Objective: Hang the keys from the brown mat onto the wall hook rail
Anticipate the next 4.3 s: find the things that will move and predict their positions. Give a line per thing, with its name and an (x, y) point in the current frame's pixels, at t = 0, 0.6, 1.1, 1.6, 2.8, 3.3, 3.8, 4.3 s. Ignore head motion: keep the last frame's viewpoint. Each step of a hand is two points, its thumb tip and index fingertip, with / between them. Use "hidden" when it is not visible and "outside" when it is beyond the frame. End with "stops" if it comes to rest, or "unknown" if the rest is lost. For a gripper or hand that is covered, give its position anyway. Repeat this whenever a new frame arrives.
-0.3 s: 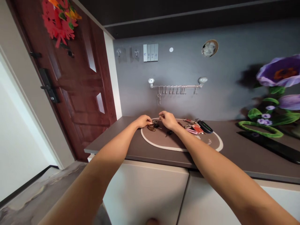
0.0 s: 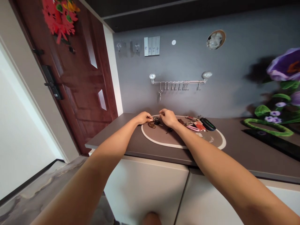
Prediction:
keys with brown fob: (153, 124) (152, 123) (156, 123) (157, 122) (161, 116) (162, 114) (166, 107) (166, 97)
left hand: (152, 121)/(153, 121) (152, 118)/(152, 121) (151, 114)/(152, 117) (155, 109)/(154, 111) (153, 107)/(152, 107) (159, 109)/(158, 111) (156, 112)/(155, 115) (156, 111)/(156, 114)
right hand: (161, 114)/(159, 113) (160, 115)/(158, 114) (160, 116)/(157, 115) (157, 113)/(155, 112) (160, 105)/(159, 106) (164, 103)/(163, 104) (168, 98)/(168, 101) (169, 89)/(168, 90)

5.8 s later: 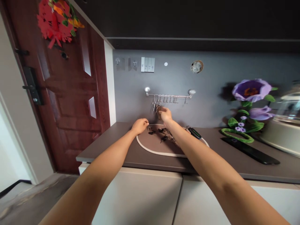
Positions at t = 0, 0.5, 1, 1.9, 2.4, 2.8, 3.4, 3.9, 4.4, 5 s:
bunch of metal keys: hidden (150, 130) (150, 128) (148, 124) (150, 124) (150, 124) (154, 121) (158, 118) (162, 108) (161, 107)
left hand: (148, 124)/(149, 124) (150, 128)/(148, 129) (147, 128)/(144, 133) (145, 117)/(145, 120) (144, 114)/(145, 117) (144, 114)/(145, 116) (148, 117)/(148, 119) (153, 125)/(154, 126) stops
right hand: (159, 111)/(161, 107) (157, 123)/(155, 122) (154, 127)/(153, 126) (153, 125)/(152, 124) (151, 123)/(151, 122) (153, 122)/(151, 122) (156, 117)/(156, 118) (160, 114)/(160, 115) (166, 103)/(165, 103) unknown

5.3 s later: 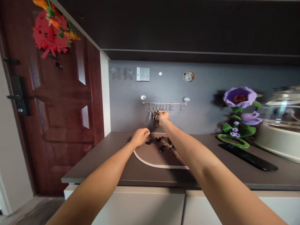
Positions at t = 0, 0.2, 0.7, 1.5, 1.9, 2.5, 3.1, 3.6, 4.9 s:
black-headed key on a ring: (149, 142) (149, 142) (149, 142) (149, 142) (150, 141) (148, 138) (150, 138) (152, 136) (160, 114)
left hand: (148, 133)/(150, 135) (147, 133)/(149, 135) (149, 133)/(150, 133) (149, 143)/(149, 141) (148, 140)/(148, 141) (149, 133)/(147, 133) (150, 131)/(149, 132) (152, 132)/(151, 132) (152, 134)/(152, 138)
right hand: (159, 110)/(157, 111) (159, 112)/(157, 112) (161, 118)/(159, 112) (156, 136)/(152, 136) (154, 138)/(150, 139) (152, 137)/(150, 137) (151, 134)/(151, 136) (153, 131)/(153, 132) (163, 110)/(161, 111)

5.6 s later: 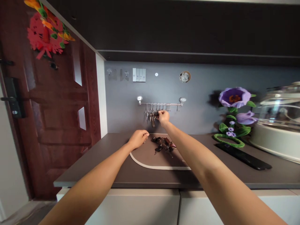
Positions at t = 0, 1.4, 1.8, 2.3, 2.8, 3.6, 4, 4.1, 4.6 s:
black-headed key on a ring: hidden (157, 140) (157, 140) (157, 140) (156, 141) (159, 138) (161, 133) (161, 129) (161, 118)
left hand: (148, 135)/(148, 138) (153, 132)/(154, 132) (152, 136)/(153, 135) (152, 137)/(153, 136) (152, 137)/(153, 136) (155, 135)/(155, 135) stops
right hand: (159, 111)/(158, 112) (163, 130)/(161, 127) (160, 143)/(160, 142) (161, 149)/(160, 148) (160, 144)/(159, 145) (162, 136)/(161, 137) (163, 129)/(163, 130) (164, 127)/(163, 129) (163, 116)/(162, 117)

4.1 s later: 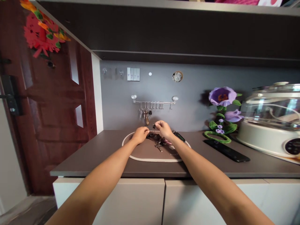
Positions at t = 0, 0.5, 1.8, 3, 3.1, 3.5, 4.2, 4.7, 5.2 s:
black-headed key on a ring: (154, 126) (154, 115) (152, 111) stops
right hand: (156, 124)/(156, 125) (155, 113)/(155, 114) (154, 107)/(153, 108) (155, 109)/(155, 110) (155, 110)/(155, 110) (154, 112)/(154, 112) (159, 123)/(160, 125) (166, 142)/(167, 143) (165, 142)/(167, 145)

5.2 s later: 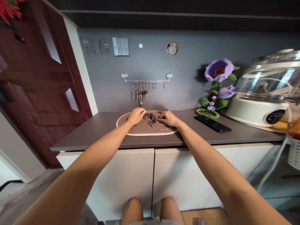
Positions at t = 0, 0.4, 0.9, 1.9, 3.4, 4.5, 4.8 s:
keychain with pink loop: (161, 119) (159, 115) (154, 110) (146, 97) (144, 109) (151, 96) (152, 98)
left hand: (146, 111)/(147, 113) (146, 111)/(147, 113) (146, 110)/(148, 112) (144, 106)/(146, 106) (138, 101)/(140, 102) (136, 103)/(137, 107) (135, 103)/(136, 107)
right hand: (158, 119)/(160, 122) (159, 112)/(159, 115) (151, 104)/(151, 105) (140, 87)/(143, 91) (142, 101)/(142, 104) (153, 87)/(152, 88) (153, 89)/(152, 90)

